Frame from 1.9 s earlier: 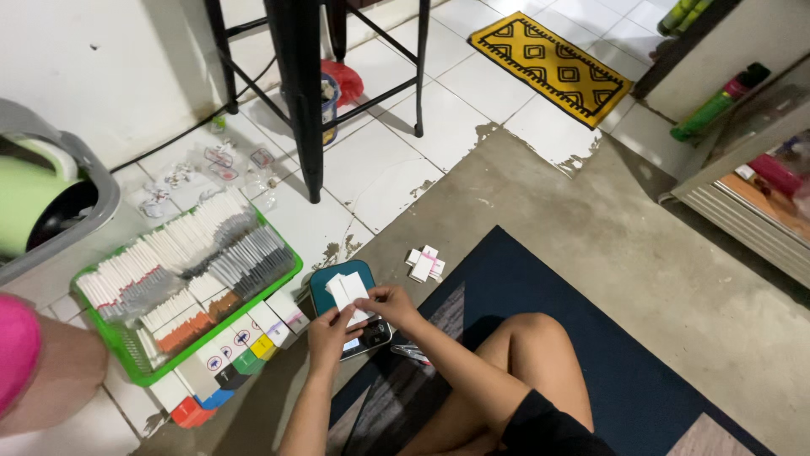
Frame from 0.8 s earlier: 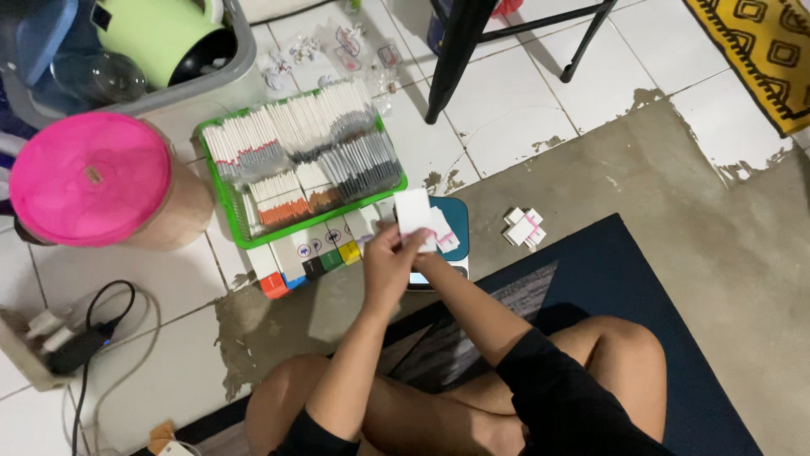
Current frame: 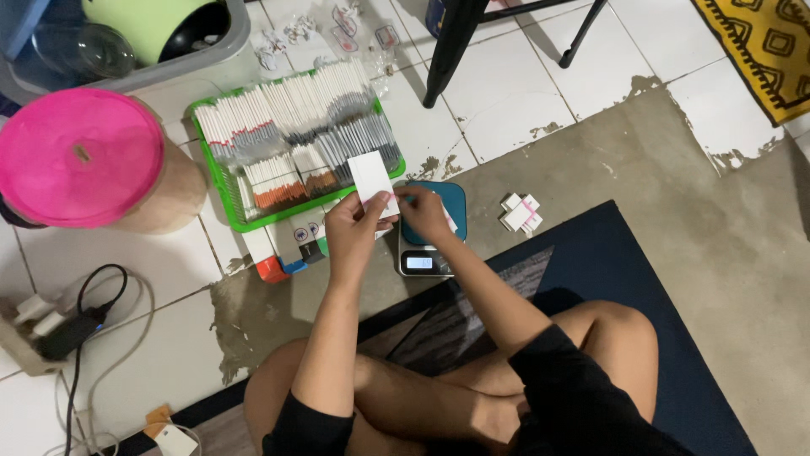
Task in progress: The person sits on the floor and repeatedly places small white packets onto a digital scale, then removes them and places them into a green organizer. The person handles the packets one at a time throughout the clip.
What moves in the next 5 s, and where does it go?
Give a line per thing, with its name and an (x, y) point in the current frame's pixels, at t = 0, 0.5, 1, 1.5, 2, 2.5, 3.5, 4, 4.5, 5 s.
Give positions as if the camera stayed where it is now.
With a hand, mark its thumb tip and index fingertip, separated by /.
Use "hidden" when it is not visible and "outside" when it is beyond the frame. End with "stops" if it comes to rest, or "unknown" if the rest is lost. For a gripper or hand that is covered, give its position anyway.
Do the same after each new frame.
stack of white packets with pink stripe: (372, 184) (425, 205) (436, 210) (401, 192) (407, 192) (393, 205) hidden hidden hidden hidden
stack of white packets with pink stripe: (449, 222) (449, 222) (449, 222) (449, 222) (449, 222) (447, 228) (443, 238) (449, 235) stops
left hand: (384, 195)/(383, 195) (429, 217)/(424, 219) (428, 214)/(427, 216) (403, 200)/(403, 201) (406, 199)/(406, 201) (363, 190)/(353, 181) (425, 253)/(427, 229) (418, 247)/(416, 238) stops
right hand: (402, 200)/(397, 195) (434, 211)/(434, 211) (446, 210)/(449, 218) (447, 209)/(452, 208) (436, 196)/(430, 194) (400, 202)/(403, 200) (445, 243)/(439, 236) (449, 244)/(447, 235) stops

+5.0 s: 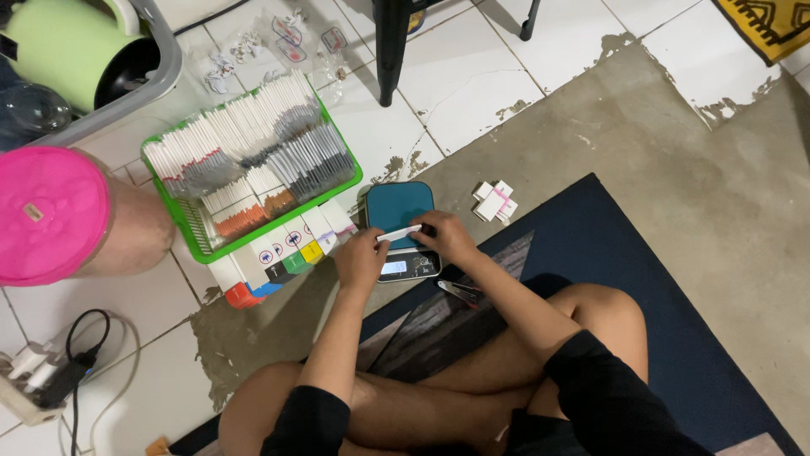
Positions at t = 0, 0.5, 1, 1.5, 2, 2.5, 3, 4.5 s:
stack of white packets with pink stripe: (399, 233) (396, 235) (404, 235) (417, 246) (477, 204) (494, 196) (493, 195) (478, 206)
left hand: (385, 247)/(381, 240) (384, 246)/(382, 241) (402, 238)/(397, 243) (416, 248)/(411, 248) (417, 248)/(401, 227) (410, 249)/(406, 234) (433, 286)/(430, 280) (448, 323)/(445, 311)
right hand: (413, 239)/(412, 228) (412, 228)/(410, 228) (431, 235)/(426, 233) (433, 245)/(436, 234) (498, 212)/(498, 206) (511, 203)/(515, 202) (499, 202)/(502, 197) (339, 222)/(341, 217)

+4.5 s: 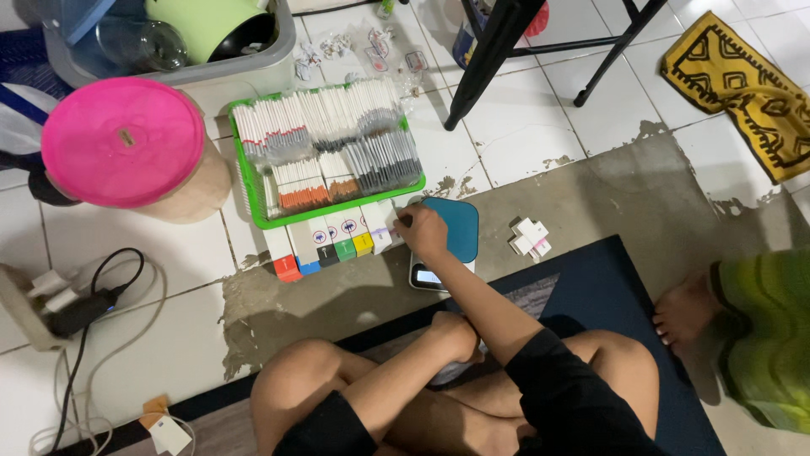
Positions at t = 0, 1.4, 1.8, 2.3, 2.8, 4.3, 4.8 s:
stack of white packets with pink stripe: (401, 215) (447, 234) stops
thin bunch of white packets with pink stripe: hidden hidden hidden (416, 218) hidden (443, 236) (447, 239)
left hand: (464, 346)/(462, 335) (478, 364)/(462, 354) (470, 375)/(457, 362) (467, 363)/(457, 356) (478, 367)/(462, 358) (472, 363)/(467, 357) (471, 361)/(467, 355)
right hand: (397, 224)/(399, 220) (387, 232)/(395, 226) (389, 229)/(394, 221) (422, 224)/(425, 219) (452, 240)/(460, 228) (438, 244)/(453, 227) (443, 245)/(454, 237)

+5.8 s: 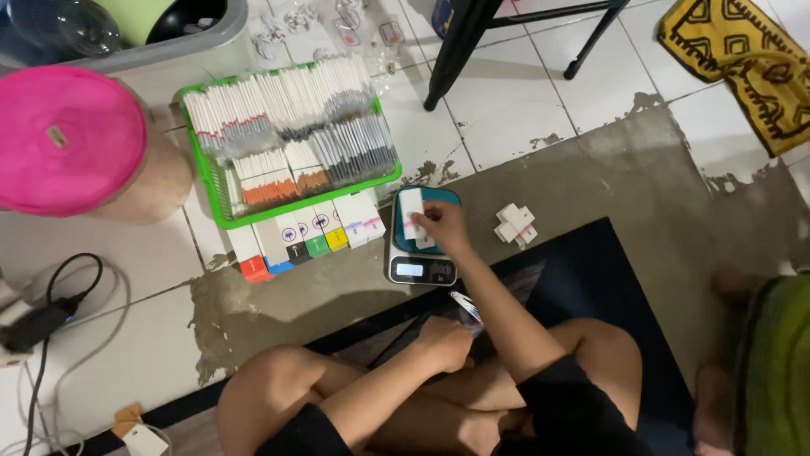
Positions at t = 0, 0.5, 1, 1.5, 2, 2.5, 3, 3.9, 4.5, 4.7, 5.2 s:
stack of white packets with pink stripe: (423, 237) (423, 237) (423, 237) (423, 237) (423, 237) (432, 224) (426, 245) (451, 248) stops
thin bunch of white packets with pink stripe: (413, 213) (374, 210) (381, 205) hidden hidden hidden hidden hidden hidden hidden hidden
left hand: (460, 353)/(453, 353) (465, 341)/(453, 335) (459, 341)/(451, 336) (462, 351)/(455, 347) (466, 362)/(468, 363) (467, 362)/(458, 352) (428, 286)/(422, 276) (416, 257)/(415, 249) (417, 256)/(414, 247) (426, 256)/(415, 248) (421, 247)/(415, 250)
right hand: (414, 218)/(422, 213) (375, 211)/(382, 209) (383, 205)/(389, 201) (433, 223)/(443, 208) (446, 226)/(453, 217) (425, 233)/(440, 215) (434, 264)/(427, 249) (447, 252)/(447, 244) stops

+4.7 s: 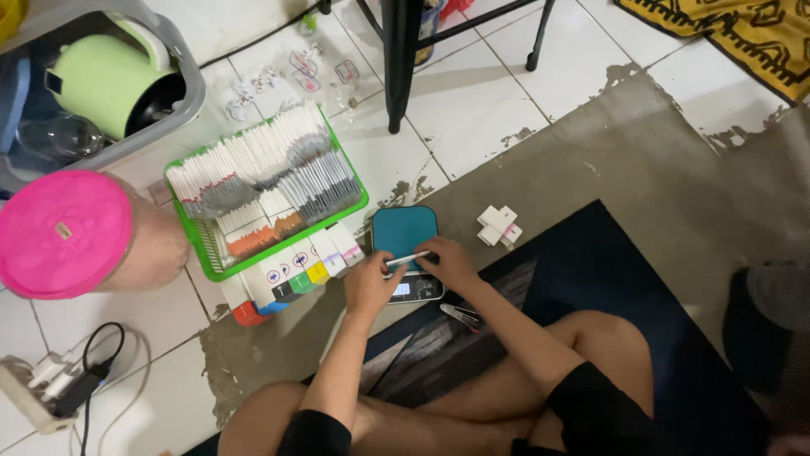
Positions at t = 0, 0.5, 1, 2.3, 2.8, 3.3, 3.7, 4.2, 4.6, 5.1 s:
stack of white packets with pink stripe: (406, 258) (408, 261) (409, 259) (425, 271) (454, 260) (493, 225) stops
left hand: (400, 270)/(391, 264) (393, 262)/(390, 266) (396, 264)/(391, 265) (416, 272)/(415, 269) (436, 281)/(424, 266) (431, 283)/(420, 265) (435, 289)/(433, 277) (463, 352)/(453, 341) (456, 359)/(453, 365) (471, 336)/(471, 339)
right hand: (418, 262)/(414, 255) (419, 262)/(415, 259) (419, 264)/(415, 258) (443, 270)/(444, 267) (482, 249)/(481, 243) (515, 209)/(514, 207) (513, 211)/(513, 210) (431, 224)/(427, 220) (354, 254)/(360, 247) (353, 251)/(357, 244)

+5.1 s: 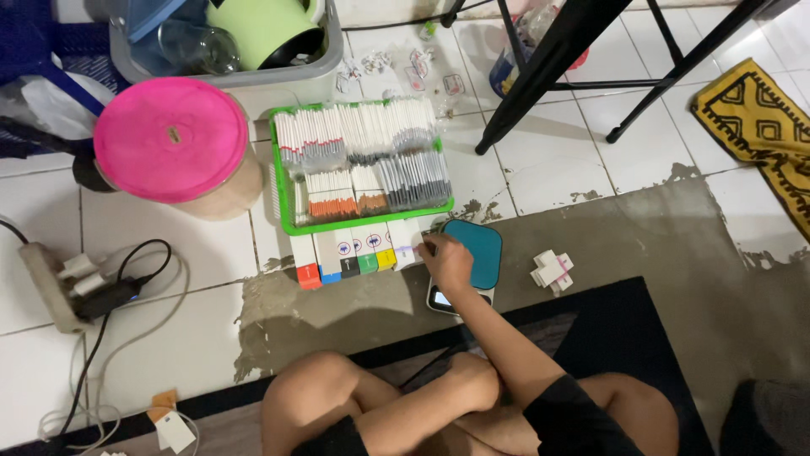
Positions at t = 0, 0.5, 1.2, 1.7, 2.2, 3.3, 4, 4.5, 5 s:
stack of white packets with pink stripe: (419, 238) (417, 239) (465, 254) stops
left hand: (491, 368)/(488, 371) (481, 382)/(479, 375) (492, 405)/(480, 393) (482, 384)/(476, 385) (480, 379)/(473, 384) (499, 410)/(479, 397) stops
right hand: (420, 250)/(424, 245) (420, 248)/(423, 244) (468, 253)/(473, 247) (411, 246)/(419, 241) (416, 240)/(418, 234) (503, 271)/(505, 267) (484, 264)/(490, 258) (466, 271)/(476, 261) (479, 266)/(480, 266)

